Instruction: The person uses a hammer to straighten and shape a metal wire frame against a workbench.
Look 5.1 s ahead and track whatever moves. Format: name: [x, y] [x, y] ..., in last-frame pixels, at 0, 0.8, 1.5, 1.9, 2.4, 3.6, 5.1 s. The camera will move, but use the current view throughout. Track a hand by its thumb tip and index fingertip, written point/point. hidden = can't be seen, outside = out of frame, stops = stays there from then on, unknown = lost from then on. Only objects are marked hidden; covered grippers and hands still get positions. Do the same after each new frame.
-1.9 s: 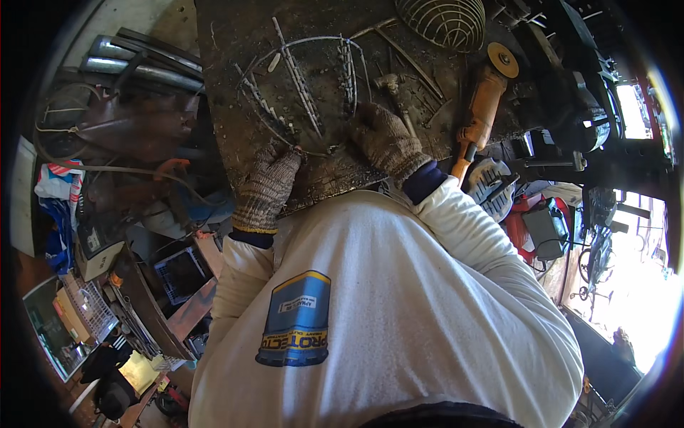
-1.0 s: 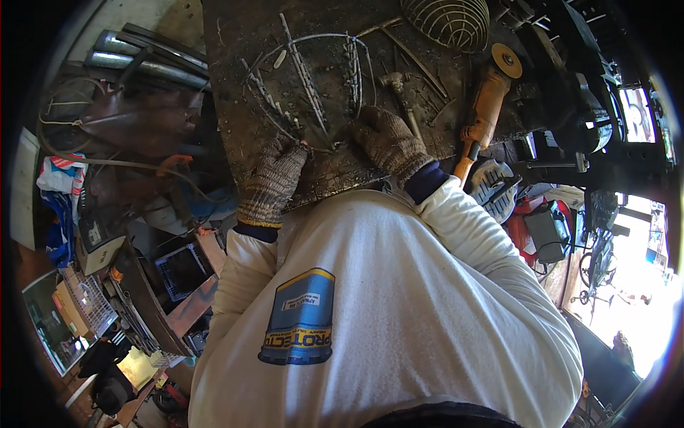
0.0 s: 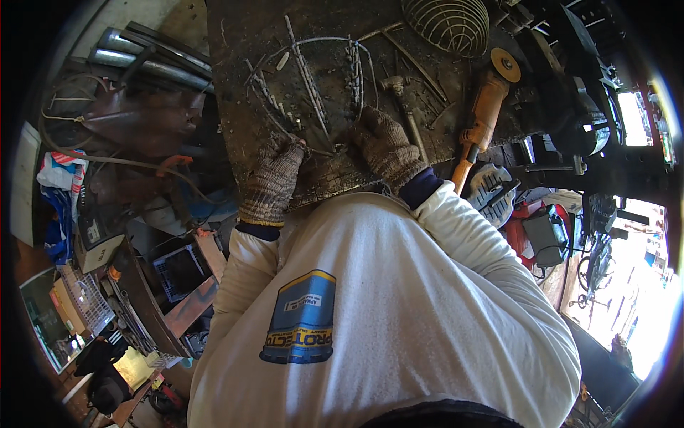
left hand: [300, 144]/[299, 142] [284, 124]/[282, 115] [293, 126]/[291, 131] [294, 129]/[291, 131] [298, 135]/[284, 132] [295, 135]/[283, 133] [254, 94]/[241, 81]
right hand: [350, 131]/[349, 128] [356, 124]/[354, 117] [355, 120]/[358, 111] [357, 123]/[354, 122] [359, 130]/[360, 124] [357, 126]/[359, 119] [337, 146]/[357, 124]

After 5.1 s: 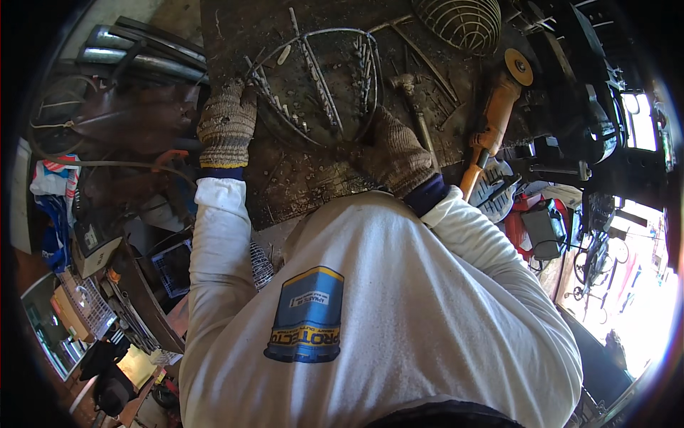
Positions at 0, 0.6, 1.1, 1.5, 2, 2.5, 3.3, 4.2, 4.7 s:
right hand: [344, 148]/[364, 123] [347, 150]/[369, 121] [349, 148]/[368, 114] [353, 145]/[369, 113] [350, 144]/[367, 116] [347, 141]/[368, 114] [351, 132]/[358, 111] [350, 141]/[371, 115] [345, 145]/[367, 108]

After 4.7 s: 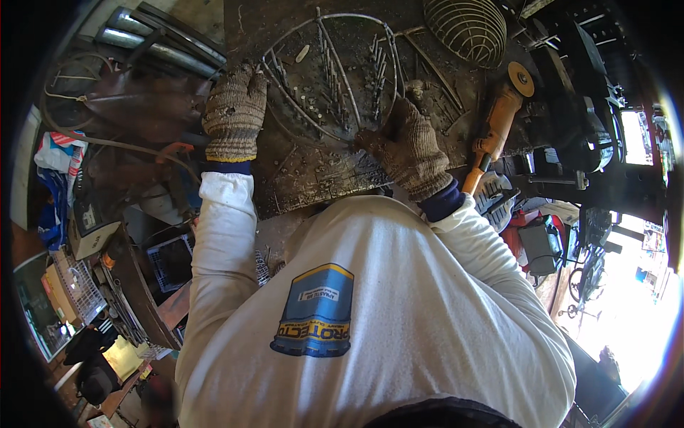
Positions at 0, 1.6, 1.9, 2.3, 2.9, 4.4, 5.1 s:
metal hammer: [417, 101] hidden hidden hidden hidden [398, 52] [381, 47]
left hand: [261, 73]/[249, 68] [263, 77]/[249, 69] [262, 76]/[248, 69] [288, 37]/[274, 24] [295, 34]/[286, 30] [335, 141]/[311, 140] [335, 143]/[307, 141]
right hand: [357, 140]/[379, 108] [380, 118]/[375, 108] [379, 119]/[377, 105] [367, 132]/[375, 123] [358, 130]/[370, 128] [379, 41]/[384, 26] [371, 47]/[365, 42]

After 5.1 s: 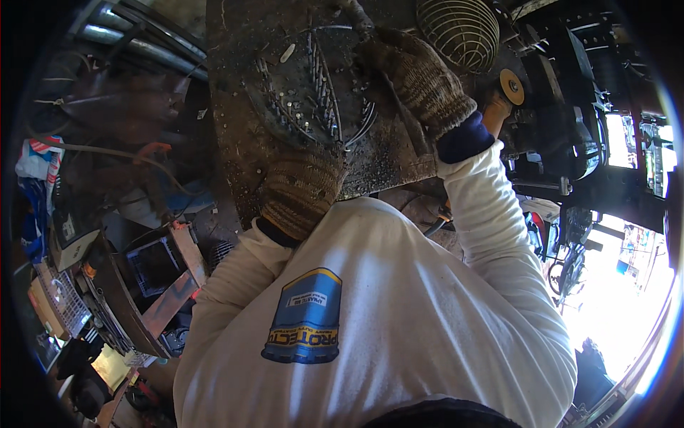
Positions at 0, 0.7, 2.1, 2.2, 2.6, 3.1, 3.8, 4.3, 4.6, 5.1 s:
metal hammer: [379, 57] [350, 51] [373, 129] [371, 123] [392, 148] [410, 150] [390, 89] [433, 128] [420, 144] [407, 163]
left hand: [320, 151]/[291, 149] [341, 160]/[292, 144] [315, 149]/[293, 150] [314, 149]/[293, 149] [313, 157]/[298, 148] [321, 167]/[317, 142] [334, 167]/[314, 144] [299, 170]/[303, 147] [284, 165]/[279, 143] [238, 95]/[221, 70]
right hand: [365, 53]/[357, 46] [342, 71]/[335, 36] [375, 156]/[376, 109] [374, 154]/[375, 108] [388, 174]/[389, 136] [401, 161]/[402, 144] [387, 105]/[393, 86] [427, 129]/[424, 114] [415, 145]/[410, 133] [397, 170]/[399, 154]

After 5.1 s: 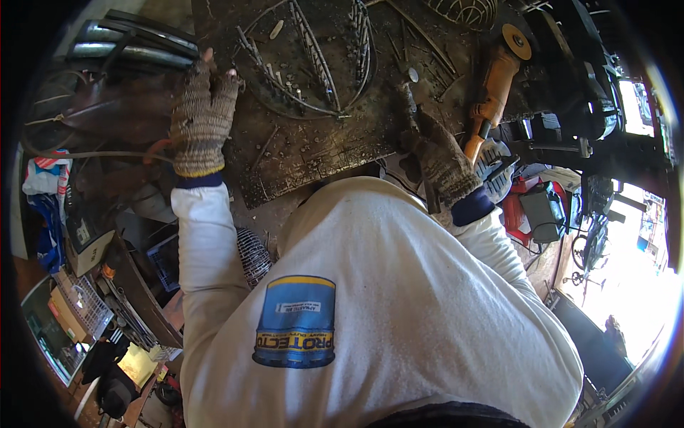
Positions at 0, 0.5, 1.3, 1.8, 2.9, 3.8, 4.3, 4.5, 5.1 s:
metal hammer: [415, 126] [380, 133] [390, 126] [390, 125] [425, 126] [434, 132] [423, 125] [423, 127] [368, 70]
left hand: [230, 76]/[211, 55] [239, 62]/[232, 43] [242, 64]/[233, 44] [242, 64]/[232, 47] [254, 78]/[240, 52] [250, 75]/[241, 47] [254, 74]/[240, 48] [250, 77]/[241, 49] [263, 76]/[243, 42]
right hand: [404, 133]/[406, 118] [385, 154]/[386, 121] [387, 149]/[387, 119] [390, 146]/[390, 121] [415, 122]/[413, 120] [426, 126]/[425, 122] [411, 122]/[411, 123] [408, 127]/[413, 121] [352, 87]/[378, 38]

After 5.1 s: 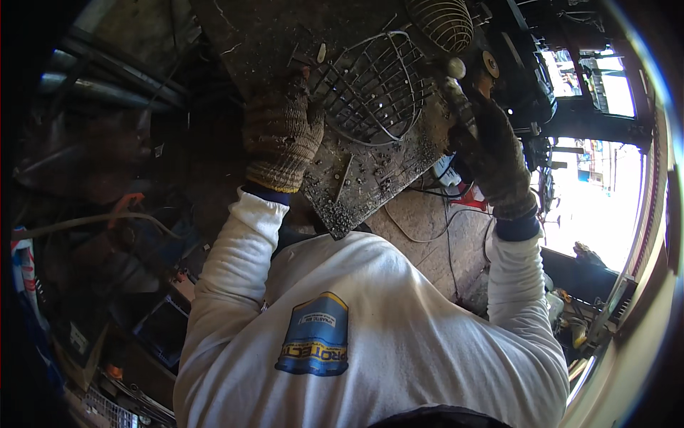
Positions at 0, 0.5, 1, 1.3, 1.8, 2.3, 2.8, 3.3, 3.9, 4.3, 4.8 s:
metal hammer: [468, 116] [388, 17] [343, 12] [343, 14] [343, 18] [457, 18] [447, 135] [433, 133] [404, 131] [427, 124] [400, 96]
left hand: [319, 102]/[304, 63] [319, 108]/[301, 67] [316, 107]/[295, 67] [318, 107]/[305, 68] [317, 108]/[302, 70] [307, 108]/[291, 72] [301, 92]/[293, 71] [290, 84]/[277, 70] [321, 92]/[314, 67] [395, 169]/[409, 148] [277, 75]/[260, 60]
right hand: [460, 128]/[468, 92] [420, 50]/[402, 10] [385, 11]/outside outside [383, 8]/outside [464, 3]/outside [448, 134]/[439, 122] [426, 139]/[420, 127] [392, 131]/[397, 124] [418, 123]/[413, 116] [389, 99]/[389, 90]

